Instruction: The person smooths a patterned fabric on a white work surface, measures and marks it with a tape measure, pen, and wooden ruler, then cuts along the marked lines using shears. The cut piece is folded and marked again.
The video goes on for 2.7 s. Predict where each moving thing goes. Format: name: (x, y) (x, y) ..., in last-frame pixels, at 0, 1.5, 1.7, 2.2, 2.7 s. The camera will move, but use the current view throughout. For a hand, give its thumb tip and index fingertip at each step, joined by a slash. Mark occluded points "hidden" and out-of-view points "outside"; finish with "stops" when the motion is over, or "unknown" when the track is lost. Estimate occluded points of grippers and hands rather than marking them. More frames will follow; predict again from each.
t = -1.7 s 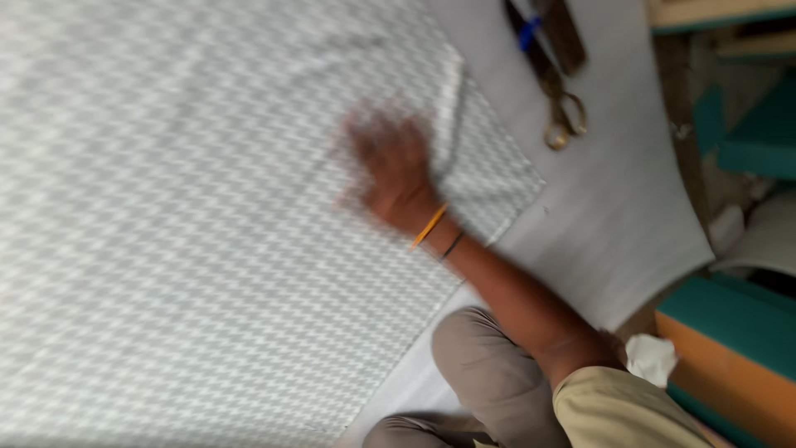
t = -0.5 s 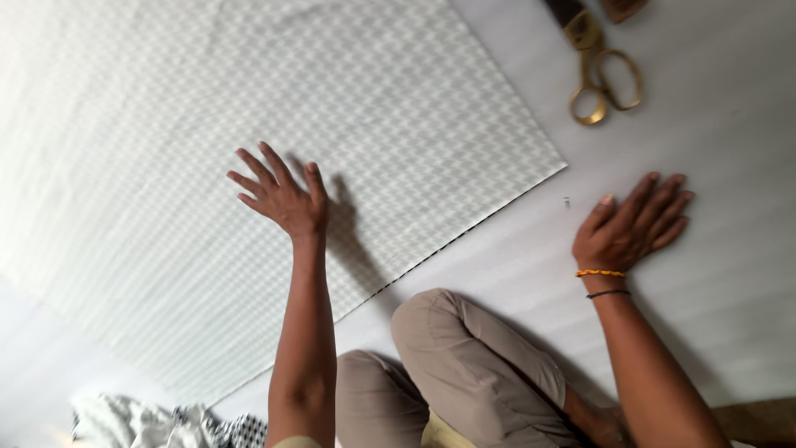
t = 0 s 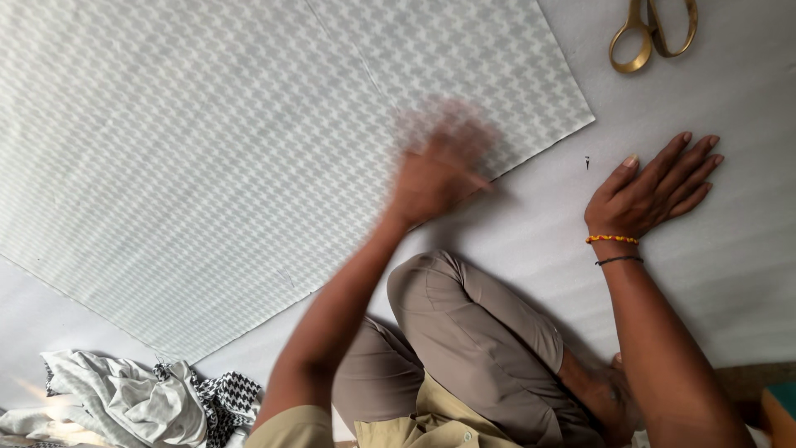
orange tape measure: hidden (303, 375) (303, 375) (304, 382) (303, 317)
left hand: (463, 168)/(481, 148) (321, 322)/(307, 313) (305, 352)/(286, 357) (305, 371)/(293, 367) (319, 308)/(299, 289)
right hand: (635, 157)/(689, 132) (417, 160)/(390, 152) (511, 197)/(497, 189) outside (501, 15)/outside

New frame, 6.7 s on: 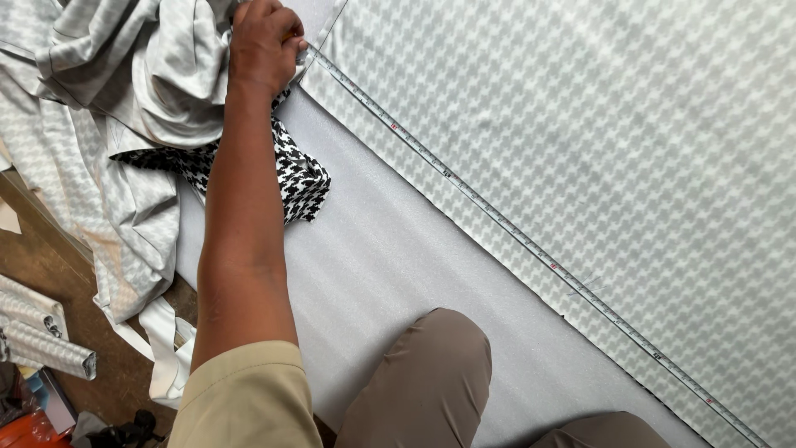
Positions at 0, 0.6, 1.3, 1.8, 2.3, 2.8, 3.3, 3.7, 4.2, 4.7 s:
orange tape measure: (284, 35) (401, 161) (469, 179) (455, 160) (458, 165) (457, 165) (512, 54) outside outside outside
left hand: (306, 40)/(297, 35) (417, 172)/(414, 157) (481, 194)/(470, 185) (466, 176)/(456, 166) (469, 181)/(461, 170) (468, 181)/(458, 172) (526, 79)/(509, 70) outside outside outside
right hand: (754, 412)/(764, 417) outside outside outside outside outside outside outside outside outside

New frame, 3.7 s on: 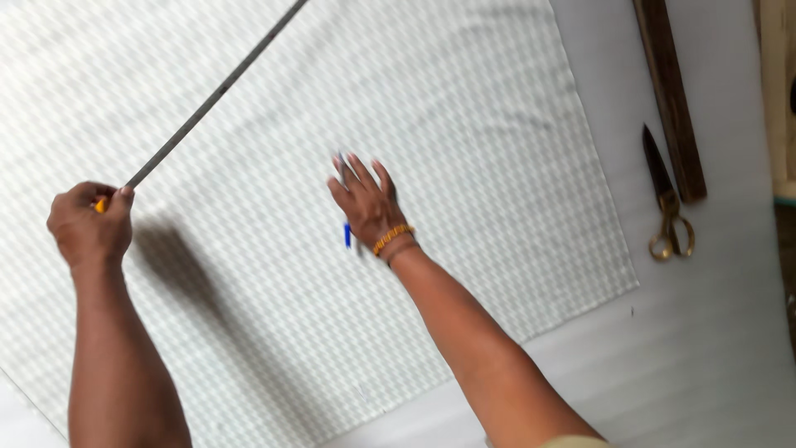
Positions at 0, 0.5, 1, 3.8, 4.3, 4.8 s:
orange tape measure: (101, 204) (100, 83) (117, 73) hidden hidden outside
pen with blue cap: (345, 207) (359, 213) (361, 221) hidden hidden (232, 56)
left hand: (124, 188)/(113, 195) (107, 84)/(101, 88) (117, 83)/(122, 84) unknown
right hand: (351, 191)/(331, 180) (370, 206)/(341, 188) (375, 215)/(345, 196) unknown

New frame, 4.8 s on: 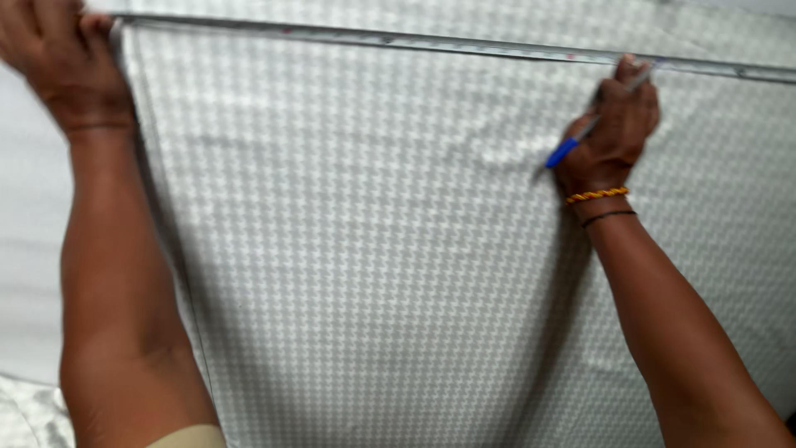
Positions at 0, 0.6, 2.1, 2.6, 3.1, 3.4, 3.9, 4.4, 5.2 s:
orange tape measure: (94, 22) (564, 69) (510, 61) (516, 62) (485, 132) (466, 174) hidden hidden outside
pen with blue cap: (597, 118) (549, 106) hidden (687, 351) (602, 317) (607, 306) (594, 293) (794, 412) (779, 420)
long dark wooden ruler: outside outside outside outside outside outside outside (774, 319) (785, 300)
left hand: (74, 3)/outside (479, 51)/(479, 49) (400, 65)/(411, 75) (412, 64)/(415, 80) unknown
right hand: (592, 116)/(599, 82) (539, 105)/(565, 69) outside (694, 299)/(697, 285) (592, 306)/(605, 293) (598, 294)/(611, 282) (596, 285)/(606, 268) (770, 386)/outside (766, 401)/(774, 400)

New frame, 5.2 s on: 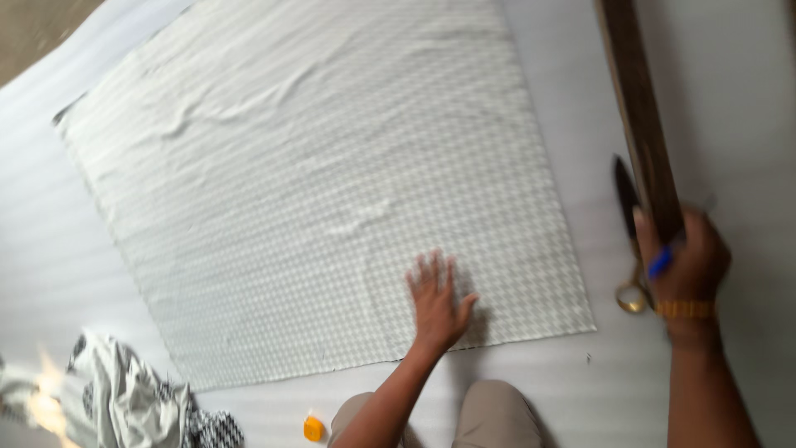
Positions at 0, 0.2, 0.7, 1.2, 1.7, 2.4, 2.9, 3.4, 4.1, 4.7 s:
pen with blue cap: (675, 244) (594, 309) (437, 314) (436, 251) (509, 177) (485, 344) (531, 234) (532, 301) (576, 266) (555, 321)
long dark wooden ruler: (637, 106) (532, 148) (275, 239) (308, 171) (468, 81) (336, 221) (481, 111) (457, 141) (568, 105) (528, 137)
left hand: (472, 294)/(445, 257) (386, 314)/(347, 298) (389, 319)/(342, 315) unknown
right hand: (633, 225)/(662, 222) (553, 302)/(584, 284) (419, 314)/(422, 289) (418, 247)/(418, 224) (487, 169)/(499, 146) (470, 328)/(467, 305) (510, 222)/(525, 199) (516, 284)/(526, 260) (555, 247)/(579, 226) (537, 300)/(557, 281)

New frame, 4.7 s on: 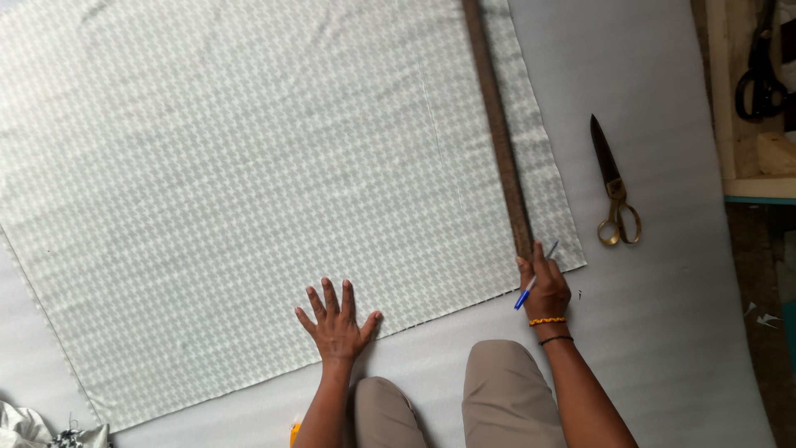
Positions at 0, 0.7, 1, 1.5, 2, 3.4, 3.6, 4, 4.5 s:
pen with blue cap: (536, 276) (515, 316) (505, 299) (490, 278) (498, 200) (529, 265) (549, 276) (556, 296) (561, 296)
long dark wooden ruler: (495, 122) (441, 147) (429, 138) (428, 130) (472, 94) (496, 127) (498, 130) (495, 138) (505, 156)
left hand: (380, 312)/(346, 281) (419, 348)/(413, 304) (414, 351)/(408, 305) (438, 354)/(434, 313) (440, 362)/(430, 318) (420, 367)/(402, 325) (428, 364)/(409, 323) (426, 365)/(407, 324) (413, 372)/(395, 330)
right hand: (518, 260)/(535, 240) (496, 298)/(512, 276) (481, 295)/(504, 266) (473, 272)/(486, 248) (485, 193)/(493, 173) (516, 248)/(538, 242) (525, 258)/(547, 253) (531, 279)/(555, 272) (536, 277)/(561, 271)

